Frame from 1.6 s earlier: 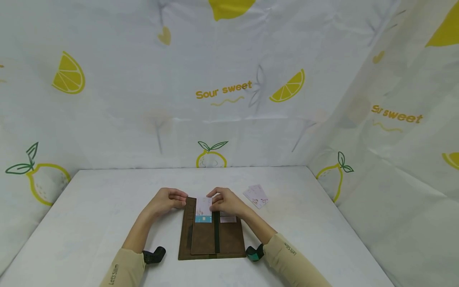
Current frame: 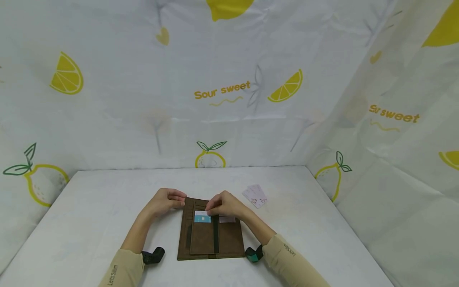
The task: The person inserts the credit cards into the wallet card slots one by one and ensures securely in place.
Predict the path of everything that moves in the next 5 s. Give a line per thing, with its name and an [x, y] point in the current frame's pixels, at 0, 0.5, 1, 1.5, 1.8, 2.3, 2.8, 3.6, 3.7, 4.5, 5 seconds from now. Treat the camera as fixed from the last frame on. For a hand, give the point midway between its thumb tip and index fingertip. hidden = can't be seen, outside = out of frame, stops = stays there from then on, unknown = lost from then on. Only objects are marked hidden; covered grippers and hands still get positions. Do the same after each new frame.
pale pink floral card: [257, 195] [257, 195] [257, 195] [256, 195] [255, 195] [254, 195] [254, 196] [254, 196] [254, 196] [249, 198] [238, 196]
right hand: [211, 214] [211, 213] [216, 205] [239, 190] [253, 188] [254, 192] [254, 192] [254, 189] [254, 188] [251, 186] [244, 184]

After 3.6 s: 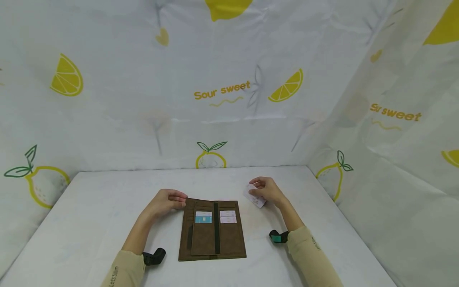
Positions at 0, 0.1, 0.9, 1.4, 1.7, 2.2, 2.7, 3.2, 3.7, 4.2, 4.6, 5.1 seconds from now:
pale pink floral card: [255, 196] [255, 196] [250, 198] [239, 196] [232, 195] [226, 196] [225, 198] [226, 199] [227, 201] [227, 201] [226, 203] [226, 206]
right hand: [255, 189] [255, 188] [252, 186] [244, 184] [239, 184] [233, 186] [233, 188] [235, 191] [236, 193] [237, 195] [236, 197] [237, 201]

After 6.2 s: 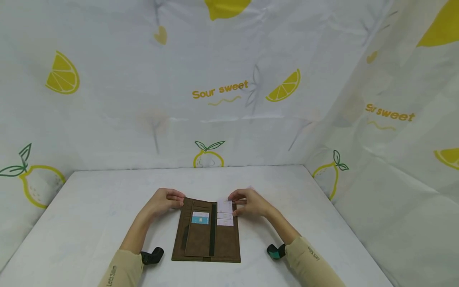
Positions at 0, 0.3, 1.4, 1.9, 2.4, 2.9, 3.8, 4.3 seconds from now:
right hand: [235, 208] [235, 208] [235, 213] [235, 209] [246, 197] [256, 190] stops

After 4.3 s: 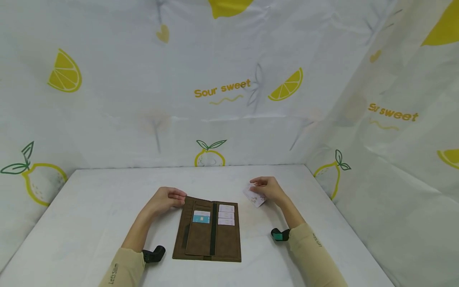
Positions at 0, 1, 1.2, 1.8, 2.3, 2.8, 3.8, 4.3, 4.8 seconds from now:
pale pink floral card: [255, 195] [232, 190] [226, 191] [219, 191] [213, 192] [208, 193] [204, 195] stops
right hand: [256, 187] [239, 180] [235, 181] [229, 182] [224, 182] [219, 183] [214, 186] stops

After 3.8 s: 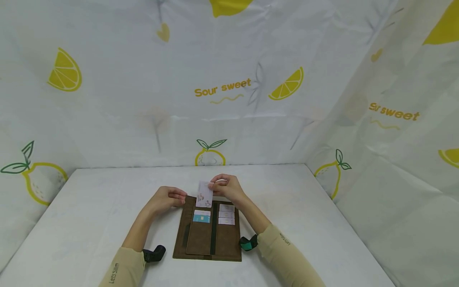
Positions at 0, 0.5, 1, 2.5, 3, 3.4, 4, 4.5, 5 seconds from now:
pale pink floral card: [204, 195] [203, 195] [204, 197] [203, 199] [204, 200] [203, 201] [203, 204] stops
right hand: [215, 186] [212, 186] [212, 188] [214, 193] [214, 195] [213, 199] [213, 202] [213, 205] [213, 207]

